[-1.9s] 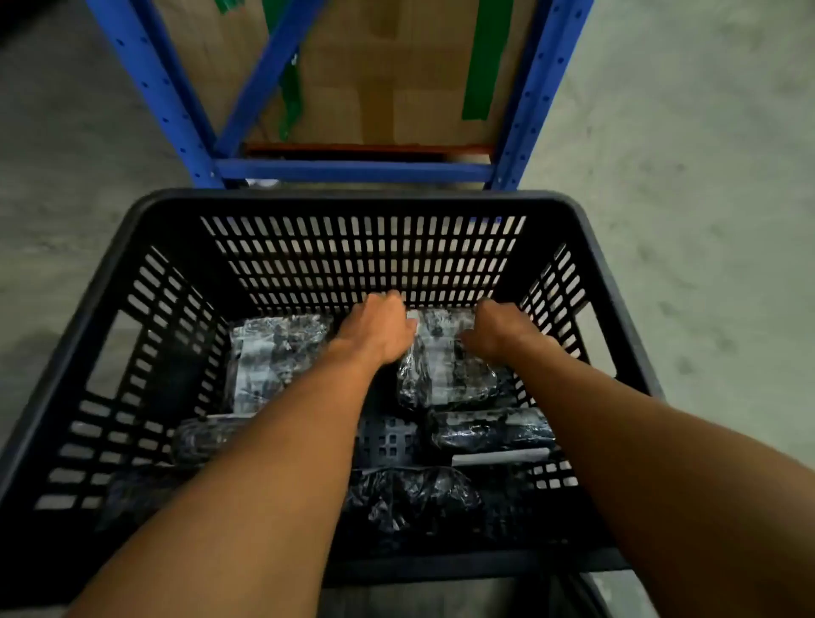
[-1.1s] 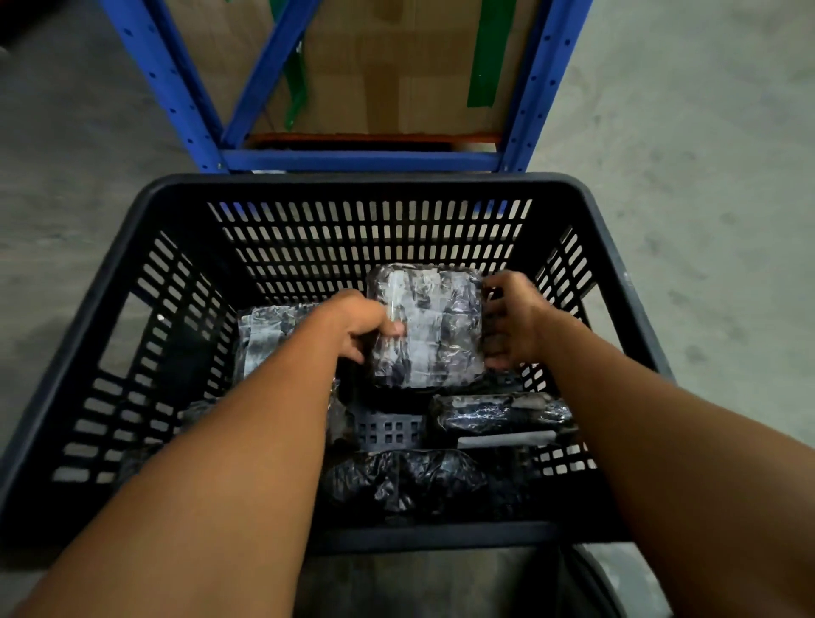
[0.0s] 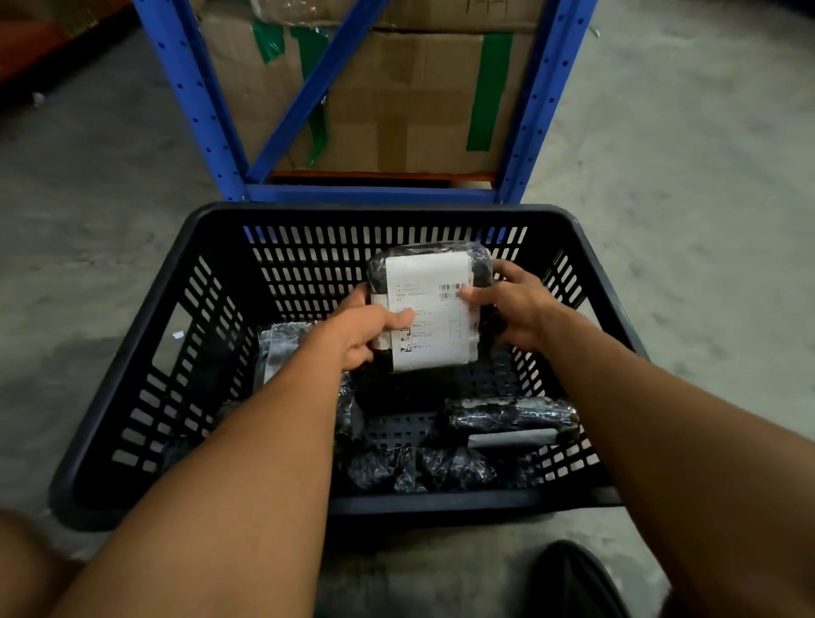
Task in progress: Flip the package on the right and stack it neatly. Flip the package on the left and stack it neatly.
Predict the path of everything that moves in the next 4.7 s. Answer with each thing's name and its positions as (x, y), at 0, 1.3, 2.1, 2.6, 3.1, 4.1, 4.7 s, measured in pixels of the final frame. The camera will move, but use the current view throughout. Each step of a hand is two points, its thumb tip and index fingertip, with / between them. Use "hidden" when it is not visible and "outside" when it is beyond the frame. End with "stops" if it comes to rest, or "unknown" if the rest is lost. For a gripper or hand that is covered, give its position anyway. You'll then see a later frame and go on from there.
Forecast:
black plastic-wrapped package with white label: (429, 306) (461, 401) stops
black plastic-wrapped package with white label: (512, 420) (512, 420) (473, 330) (440, 231) (469, 342) (474, 359) (474, 359)
black plastic-wrapped package with white label: (234, 413) (234, 413) (234, 413) (234, 413) (234, 413) (234, 413) (305, 410)
left hand: (415, 324)/(400, 293) (457, 390)/(416, 393) (438, 245)/(426, 290) (387, 243)/(380, 227) (432, 365)/(413, 341) (350, 341)/(346, 337) (233, 405)/(259, 381)
right hand: (459, 299)/(470, 268) (487, 392)/(499, 385) (502, 302)/(506, 294) (478, 214)/(481, 223) (480, 348)/(500, 336) (457, 319)/(462, 299) (371, 419)/(350, 397)

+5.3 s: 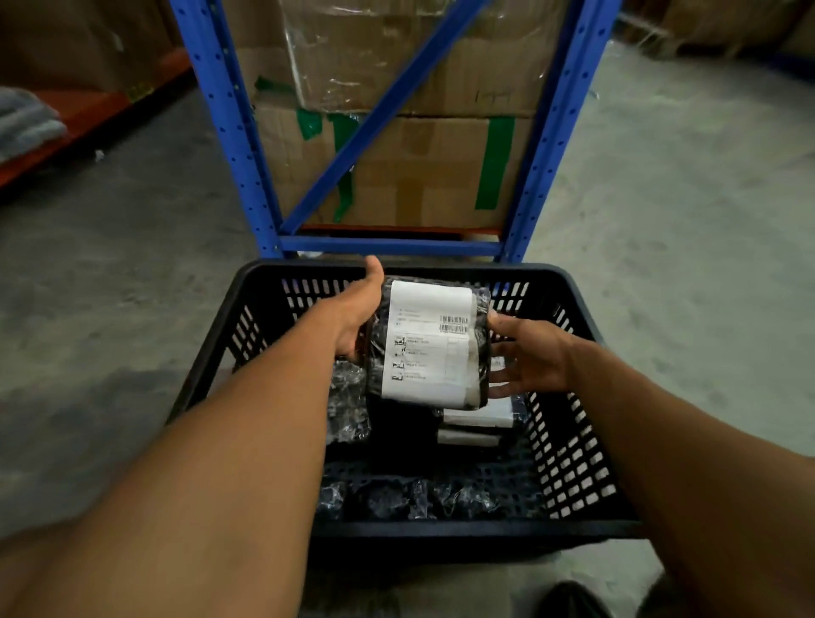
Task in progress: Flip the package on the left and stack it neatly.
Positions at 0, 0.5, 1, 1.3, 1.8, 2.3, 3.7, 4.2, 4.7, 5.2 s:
black plastic-wrapped package with white label: (429, 344) (483, 355) (488, 359) (486, 361) (480, 362) stops
black plastic-wrapped package with white label: (346, 401) (346, 401) (346, 401) (346, 401) (346, 401) (326, 390) (303, 195) (334, 283) (332, 386) (332, 382)
left hand: (375, 254)/(391, 296) (454, 367)/(441, 347) (457, 368)/(446, 355) (454, 369)/(444, 352) (451, 369)/(434, 353) (307, 388)/(298, 383) (261, 171)/(288, 195) (286, 310)/(326, 302) (330, 403)/(308, 394) (330, 405)/(304, 394)
right hand: (484, 318)/(467, 337) (498, 355)/(514, 364) (501, 359)/(518, 361) (500, 361)/(517, 363) (496, 360)/(513, 354) (359, 376)/(370, 375) (347, 260)/(374, 194) (372, 287)/(384, 294) (353, 408)/(367, 398) (356, 411)/(371, 403)

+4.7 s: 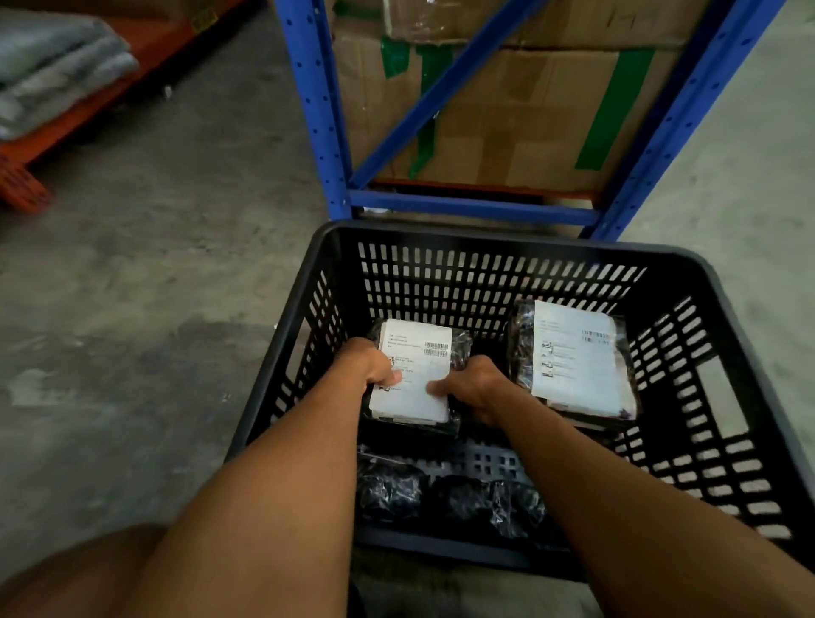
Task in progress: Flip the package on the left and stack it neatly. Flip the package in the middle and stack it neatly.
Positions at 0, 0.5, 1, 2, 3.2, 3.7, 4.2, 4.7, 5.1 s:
black plastic-wrapped package with white label: (415, 373) (407, 363) (408, 366) (412, 401) stops
black plastic-wrapped package with white label: (490, 507) (490, 507) (490, 507) (524, 487) (527, 264) (522, 322) (458, 343) (401, 350) (399, 337)
left hand: (401, 381)/(377, 367) (396, 378)/(369, 363) (389, 379)/(363, 361) (479, 459)/(466, 472) (471, 205)/(461, 230) (530, 262)/(488, 240) (457, 333)/(432, 323) (402, 357)/(382, 344) (400, 351)/(379, 345)
right hand: (426, 390)/(441, 381) (423, 388)/(438, 380) (421, 384)/(436, 385) (529, 473)/(547, 492) (576, 255)/(561, 265) (532, 307)/(507, 292) (459, 356)/(467, 341) (414, 362)/(440, 359) (413, 358)/(443, 364)

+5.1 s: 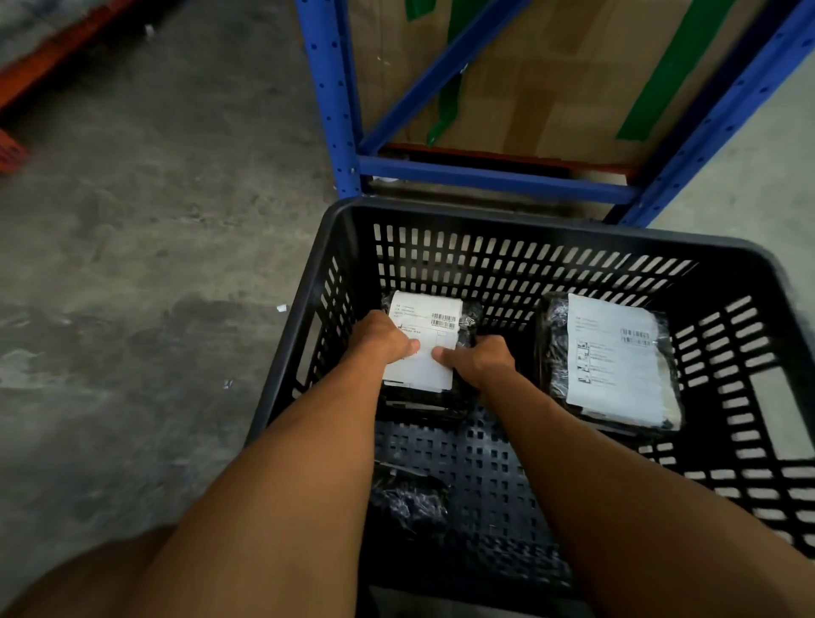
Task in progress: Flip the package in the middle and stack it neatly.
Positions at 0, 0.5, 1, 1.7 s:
black plastic-wrapped package with white label: (427, 342) (488, 418) stops
black plastic-wrapped package with white label: (407, 501) (432, 540) (548, 365) (607, 259)
left hand: (417, 343)/(393, 334) (403, 457)/(360, 440) (447, 155)/(432, 283) (511, 186)/(510, 192)
right hand: (431, 350)/(462, 356) (454, 536)/(410, 467) (559, 235)/(514, 294) (611, 183)/(580, 201)

